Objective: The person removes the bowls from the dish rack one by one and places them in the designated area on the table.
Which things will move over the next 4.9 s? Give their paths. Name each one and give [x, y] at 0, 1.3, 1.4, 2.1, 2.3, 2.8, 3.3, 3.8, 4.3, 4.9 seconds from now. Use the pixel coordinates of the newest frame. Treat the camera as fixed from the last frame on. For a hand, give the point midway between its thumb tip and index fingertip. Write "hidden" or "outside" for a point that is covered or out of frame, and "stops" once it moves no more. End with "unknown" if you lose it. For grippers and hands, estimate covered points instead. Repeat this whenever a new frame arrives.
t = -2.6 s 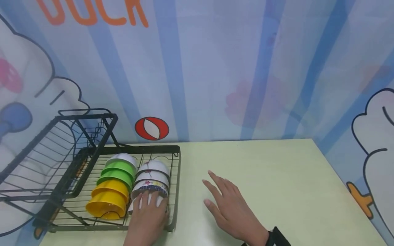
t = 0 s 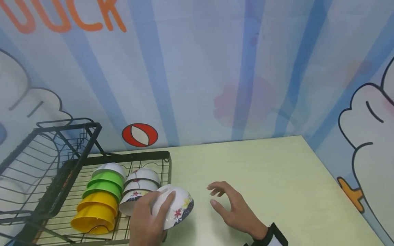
white bowl with blue floral pattern: hidden [198, 202] [198, 202] [200, 200] [200, 199] [202, 197] [206, 191] [210, 185] stops
right hand: [208, 187] [207, 190] [207, 190] [209, 189] [210, 187] [211, 183] [216, 180] [219, 182] [221, 183] [222, 185]

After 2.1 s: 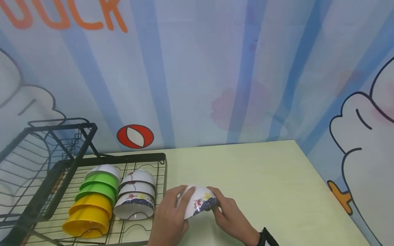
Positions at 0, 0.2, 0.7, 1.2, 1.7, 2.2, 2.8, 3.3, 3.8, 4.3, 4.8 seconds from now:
white bowl with blue floral pattern: [197, 203] [197, 201] [200, 200] [204, 194] [206, 188] stops
left hand: [188, 193] [189, 191] [193, 186] [192, 186] [190, 186] [187, 184] [182, 183] [179, 182] [176, 181] [170, 180] [167, 183]
right hand: [206, 191] [207, 189] [208, 186] [212, 182] [215, 184] [217, 186] [218, 187] [219, 186] [217, 184] [223, 178] [227, 172]

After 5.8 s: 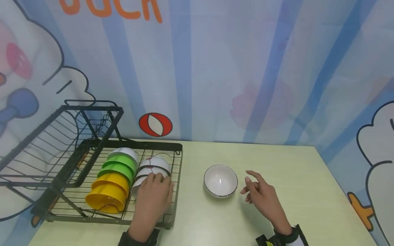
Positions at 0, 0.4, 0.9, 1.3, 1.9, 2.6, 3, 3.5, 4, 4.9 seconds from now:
left hand: [172, 178] [170, 182] [167, 187] [164, 186] [162, 189] [162, 189] [161, 189] [161, 189] [162, 191] [159, 187]
right hand: [241, 170] [240, 170] [238, 173] [247, 177] [253, 190] [249, 192] [245, 194] [245, 195] [255, 188] [260, 187]

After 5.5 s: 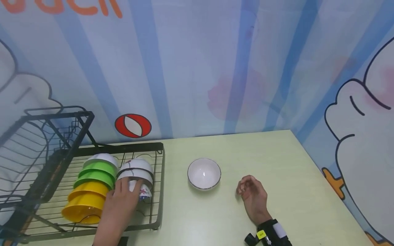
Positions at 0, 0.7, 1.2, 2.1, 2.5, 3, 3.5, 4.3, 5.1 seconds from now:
white bowl with blue floral pattern: [134, 191] [135, 191] [141, 187] [164, 181] [168, 184] [177, 186] [188, 179] [199, 180] [197, 174]
left hand: [139, 187] [137, 185] [143, 182] [160, 171] [161, 169] [168, 166] [174, 164] [186, 169] [186, 167]

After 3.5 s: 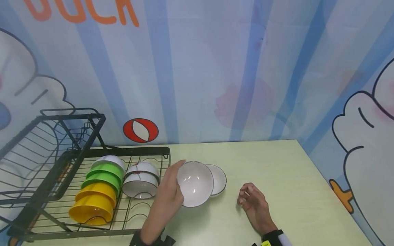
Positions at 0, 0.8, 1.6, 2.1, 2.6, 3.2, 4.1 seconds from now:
white bowl with blue floral pattern: [194, 184] [205, 185] [203, 179] [209, 177] stops
left hand: [181, 168] [192, 173] [192, 172] [197, 170] [199, 170] [198, 169] [182, 170]

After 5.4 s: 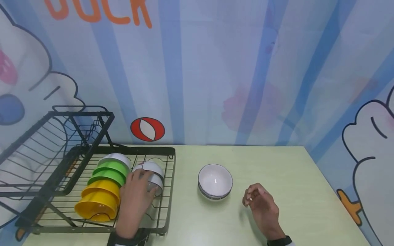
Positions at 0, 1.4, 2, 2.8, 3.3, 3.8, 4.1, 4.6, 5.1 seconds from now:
left hand: [158, 177] [154, 181] [156, 184] [158, 188] [156, 185] [147, 180] [147, 179] [148, 176] [141, 176]
right hand: [249, 185] [241, 180] [241, 181] [244, 180] [242, 182] [242, 182] [242, 182] [237, 183] [236, 185]

